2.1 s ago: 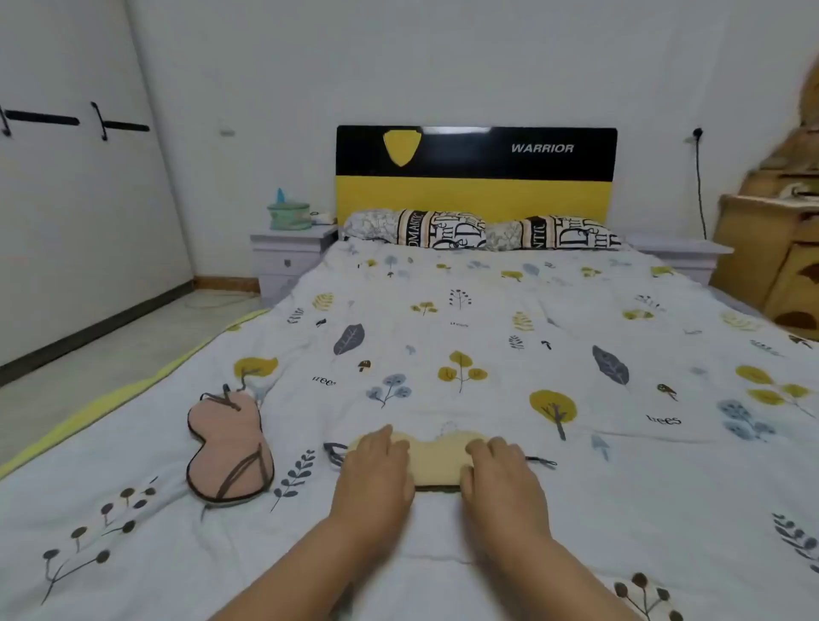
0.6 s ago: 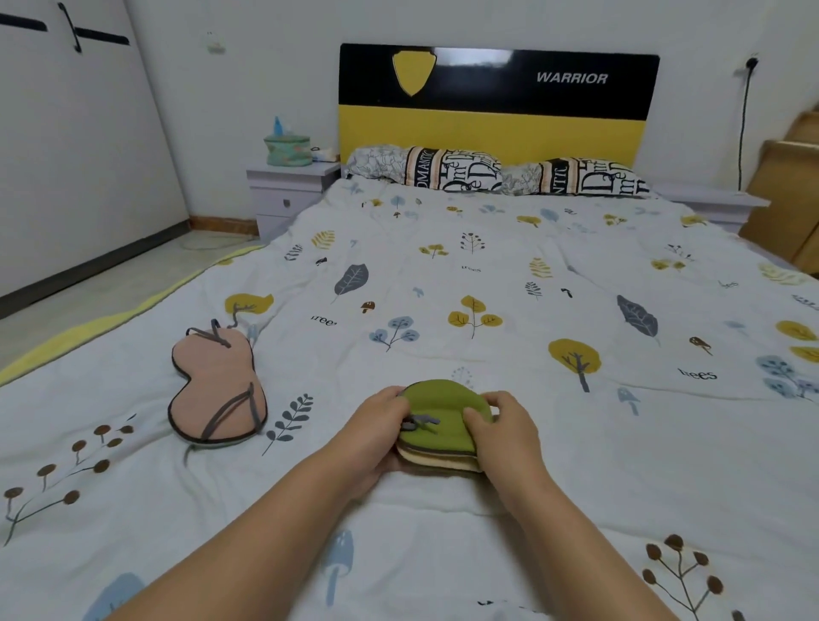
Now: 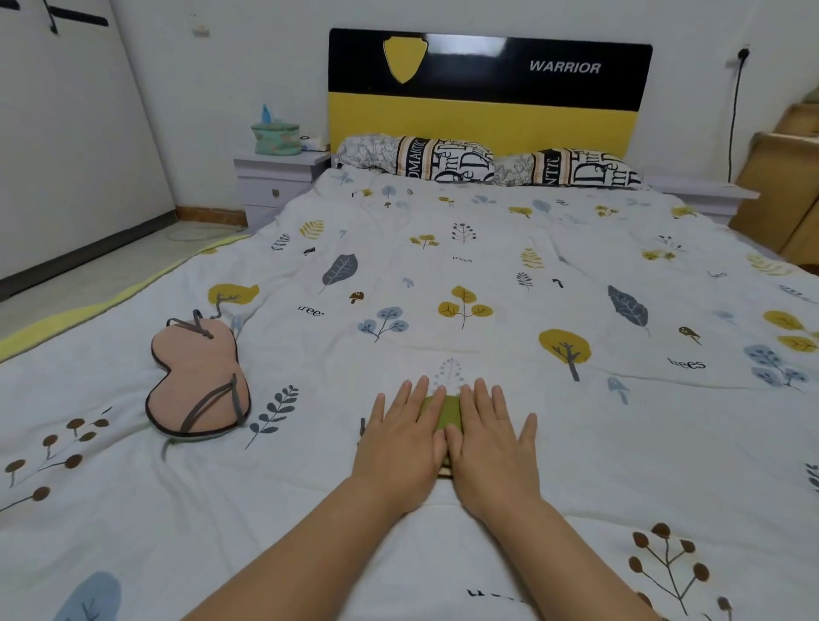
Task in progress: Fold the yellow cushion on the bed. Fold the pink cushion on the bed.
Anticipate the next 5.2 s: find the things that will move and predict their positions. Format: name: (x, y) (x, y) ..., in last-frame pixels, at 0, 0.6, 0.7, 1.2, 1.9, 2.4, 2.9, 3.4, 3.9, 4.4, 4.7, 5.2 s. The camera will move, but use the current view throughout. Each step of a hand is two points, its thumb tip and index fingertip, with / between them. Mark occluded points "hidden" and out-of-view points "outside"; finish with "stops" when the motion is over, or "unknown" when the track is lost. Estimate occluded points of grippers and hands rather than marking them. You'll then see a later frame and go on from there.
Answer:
yellow and green eye-mask cushion: (447, 420) (467, 430) (498, 420) (585, 413) (571, 401) (589, 418) stops
pink and grey eye-mask cushion: (198, 378) (198, 378) (198, 378) (198, 378) (198, 378) (198, 378) (206, 371) (231, 392) (396, 446) (397, 458) (385, 453) (317, 450)
left hand: (439, 422)/(439, 379) (437, 399)/(427, 401) (464, 395)/(458, 388) (551, 395)/(535, 384) (537, 391)/(512, 377) (403, 401)/(400, 417) (194, 381)/(199, 363) (218, 390)/(237, 400) (336, 415)/(343, 387) (320, 402)/(301, 426) (325, 410)/(346, 401) (331, 409)/(328, 426)
right hand: (454, 419)/(468, 377) (487, 410)/(491, 408) (521, 399)/(520, 395) (605, 397)/(614, 381) (582, 393)/(591, 365) (454, 431)/(452, 428) (261, 401)/(274, 404) (257, 398)/(266, 402) (459, 438)/(447, 436) (467, 471)/(491, 467) (460, 399)/(455, 393) (323, 434)/(299, 419)

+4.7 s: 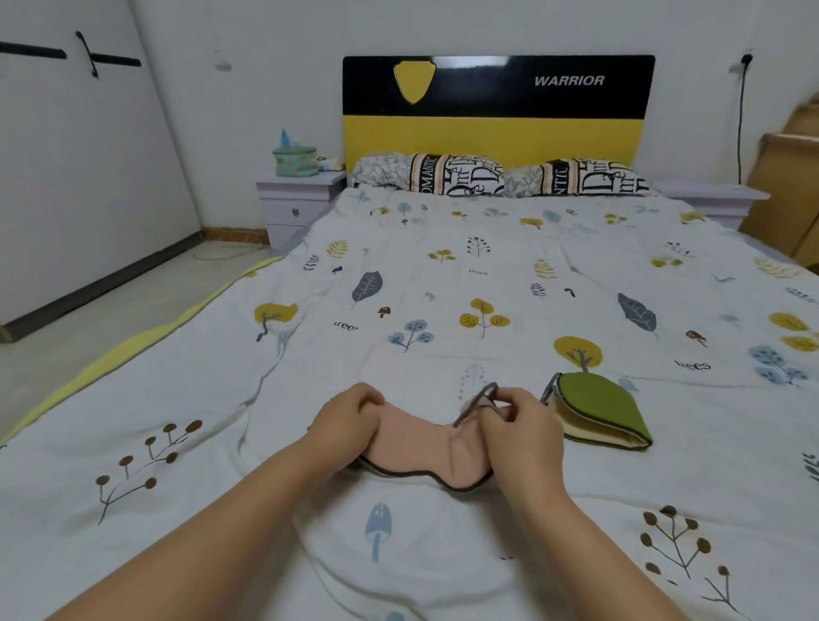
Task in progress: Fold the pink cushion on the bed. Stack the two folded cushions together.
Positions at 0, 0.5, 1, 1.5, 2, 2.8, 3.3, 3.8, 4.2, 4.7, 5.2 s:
yellow and green eye-mask cushion: (600, 410) (600, 410) (600, 410) (600, 410) (600, 410) (600, 410) (600, 410) (600, 410) (602, 448) (597, 509) outside
pink and grey eye-mask cushion: (422, 448) (366, 445) (427, 441) (432, 471) (436, 465) (538, 410) (599, 389) (594, 410) (588, 414) (564, 441) (536, 496)
left hand: (370, 412)/(387, 404) (376, 410)/(376, 425) (373, 416)/(375, 426) (424, 435)/(423, 397) (422, 426)/(415, 423) (512, 365)/(514, 374) (575, 350)/(573, 353) (569, 376)/(558, 381) (567, 379)/(556, 386) (538, 399)/(536, 404) (492, 449)/(491, 451)
right hand: (486, 400)/(482, 394) (374, 430)/(353, 418) (442, 417)/(458, 410) (443, 434)/(447, 396) (445, 430)/(447, 427) (565, 383)/(565, 379) (625, 365)/(623, 361) (604, 377)/(629, 393) (596, 381)/(601, 389) (581, 403)/(583, 403) (558, 457)/(578, 443)

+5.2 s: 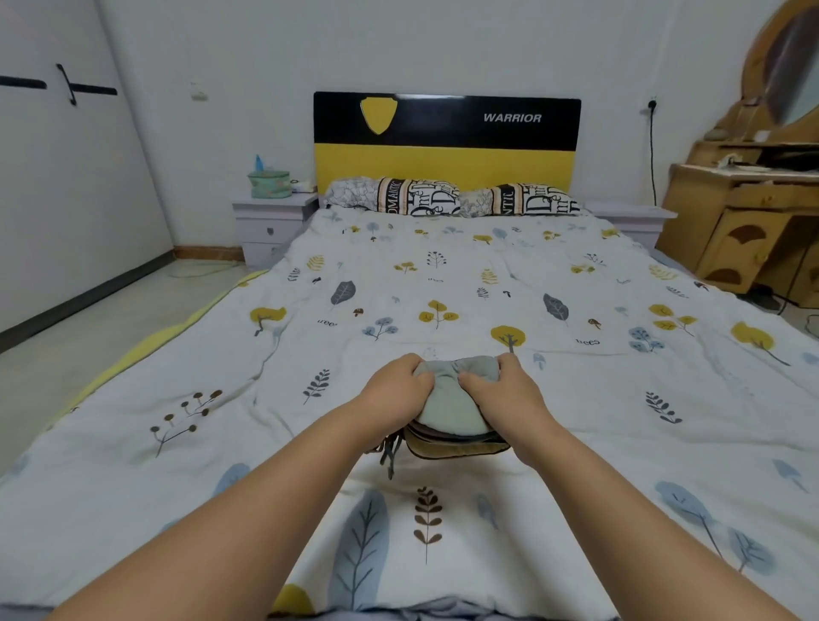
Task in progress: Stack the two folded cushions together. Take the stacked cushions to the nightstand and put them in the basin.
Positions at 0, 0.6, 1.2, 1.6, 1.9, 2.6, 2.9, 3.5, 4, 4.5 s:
yellow and green eye-mask cushion: (456, 447) (413, 412) (399, 305) (387, 105) outside outside outside outside outside outside
pink and grey eye-mask cushion: (452, 399) (417, 389) (400, 313) (388, 160) (351, 26) outside outside outside outside outside
left hand: (425, 370)/(427, 378) (396, 367)/(398, 375) (382, 288)/(388, 294) (363, 133)/(376, 148) outside/(338, 19) outside outside outside outside outside
right hand: (460, 370)/(476, 368) (423, 365)/(433, 365) (408, 288)/(416, 290) (399, 130)/(406, 139) outside/(371, 8) outside outside outside outside outside

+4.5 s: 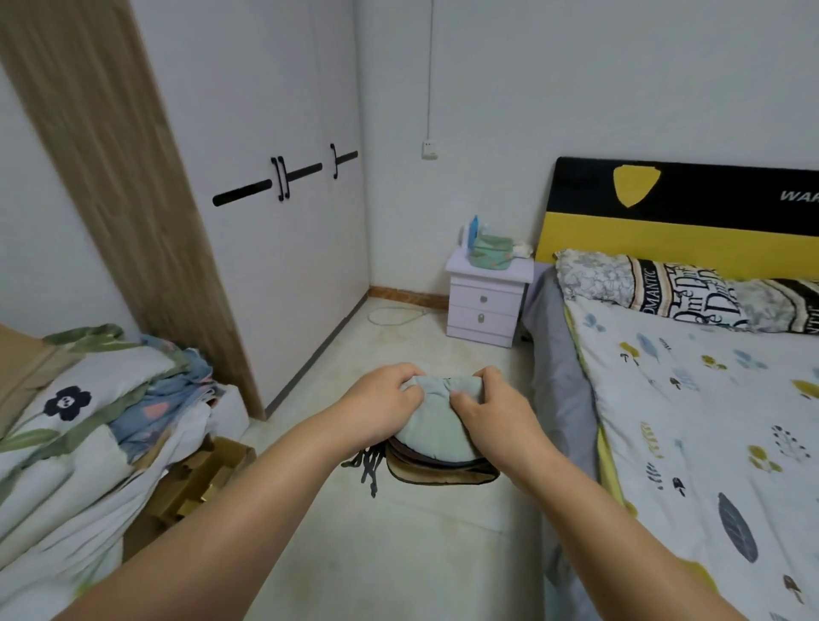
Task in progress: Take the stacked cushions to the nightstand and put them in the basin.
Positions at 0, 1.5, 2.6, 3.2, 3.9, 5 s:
yellow and green eye-mask cushion: (440, 472) (470, 229) (494, 204) (499, 211) (493, 237) hidden
pink and grey eye-mask cushion: (438, 421) (471, 215) (495, 197) (500, 206) (495, 234) (491, 260)
left hand: (416, 381)/(434, 375) (465, 202)/(472, 206) (491, 189)/(495, 193) (497, 200)/(499, 204) (493, 229)/(496, 232) (488, 256)/(490, 259)
right hand: (452, 385)/(464, 385) (478, 203)/(483, 204) (500, 188)/(502, 190) (504, 200)/(507, 199) (499, 229)/(502, 232) (494, 257)/(496, 259)

